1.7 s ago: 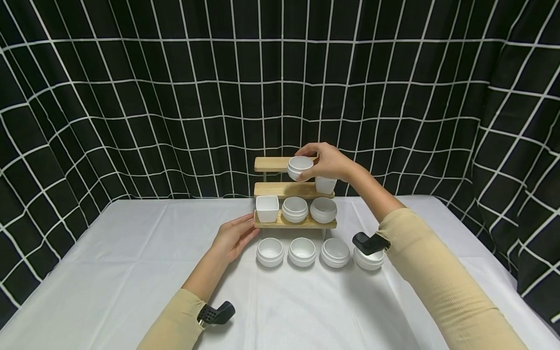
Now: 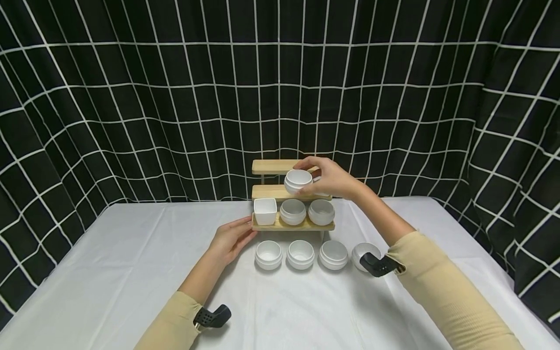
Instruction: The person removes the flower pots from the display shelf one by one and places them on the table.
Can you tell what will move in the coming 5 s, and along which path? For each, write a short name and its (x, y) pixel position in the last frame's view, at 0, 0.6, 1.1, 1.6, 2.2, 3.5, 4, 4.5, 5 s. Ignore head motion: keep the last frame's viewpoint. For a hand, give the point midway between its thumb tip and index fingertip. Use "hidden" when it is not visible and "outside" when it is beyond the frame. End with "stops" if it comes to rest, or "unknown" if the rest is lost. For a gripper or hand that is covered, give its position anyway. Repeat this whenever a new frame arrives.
round white ceramic pot: (297, 182) (297, 195) (294, 207) (290, 221) (281, 238) (260, 266) (254, 272) (254, 274) (253, 277)
right hand: (307, 181) (305, 192) (303, 203) (299, 217) (291, 232) (272, 258) (267, 263) (267, 265) (268, 269)

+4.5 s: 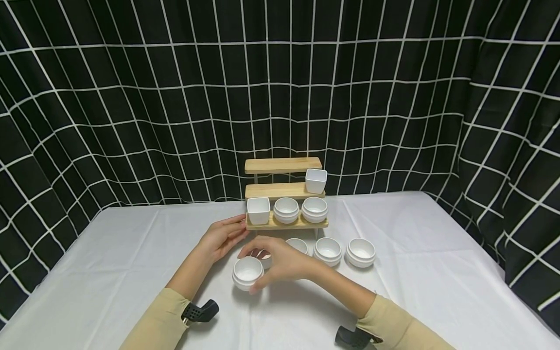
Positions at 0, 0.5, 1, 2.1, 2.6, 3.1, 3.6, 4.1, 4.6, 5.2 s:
right hand: (261, 264) (262, 267) (263, 272) (261, 272) (263, 257) (274, 237) (282, 226) (290, 214) (302, 204) (311, 196)

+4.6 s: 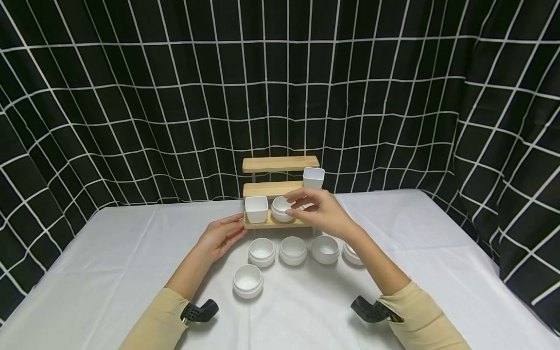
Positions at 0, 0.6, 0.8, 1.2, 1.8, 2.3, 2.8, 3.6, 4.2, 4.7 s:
right hand: (299, 202) (309, 194) (311, 192) (316, 188) (323, 182) (326, 173) (326, 168) (323, 167) (320, 172) (320, 175)

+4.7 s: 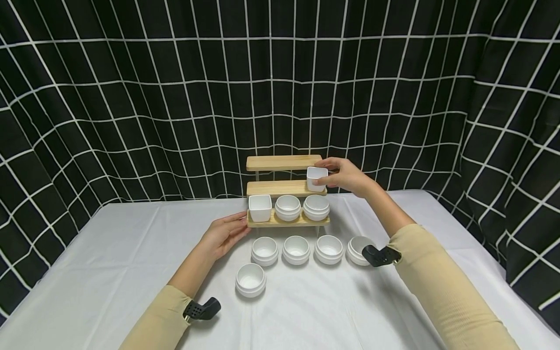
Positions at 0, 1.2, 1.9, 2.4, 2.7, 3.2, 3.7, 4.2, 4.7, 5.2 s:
square white ceramic pot: (317, 178) (318, 174) (318, 174) (319, 175) (317, 179) (316, 186) (314, 196) (312, 209) (305, 221) (299, 233)
right hand: (324, 174) (324, 169) (324, 171) (325, 173) (324, 176) (323, 182) (321, 193) (318, 204) (312, 215) (307, 224)

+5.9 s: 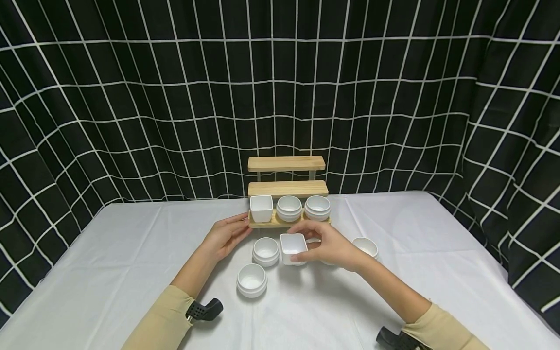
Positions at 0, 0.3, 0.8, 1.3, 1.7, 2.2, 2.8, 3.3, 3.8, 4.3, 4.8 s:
square white ceramic pot: (294, 249) (292, 254) (290, 259) (289, 264) (289, 266) (287, 271) (286, 274) stops
right hand: (302, 240) (300, 245) (298, 249) (297, 254) (298, 257) (296, 262) (296, 265) (295, 266) (294, 265) (295, 263) (297, 257)

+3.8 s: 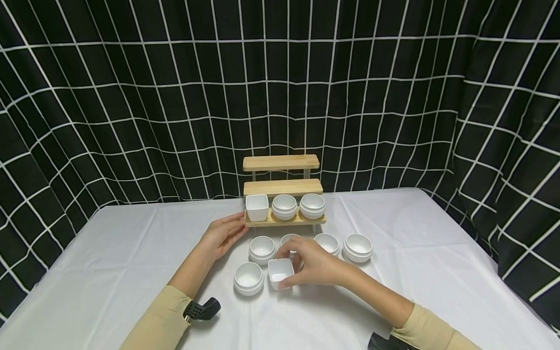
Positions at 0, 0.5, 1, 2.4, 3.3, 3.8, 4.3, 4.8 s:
right hand: (290, 263) (291, 260) (293, 255) (293, 238) (287, 217) (284, 206) (282, 198) (282, 191)

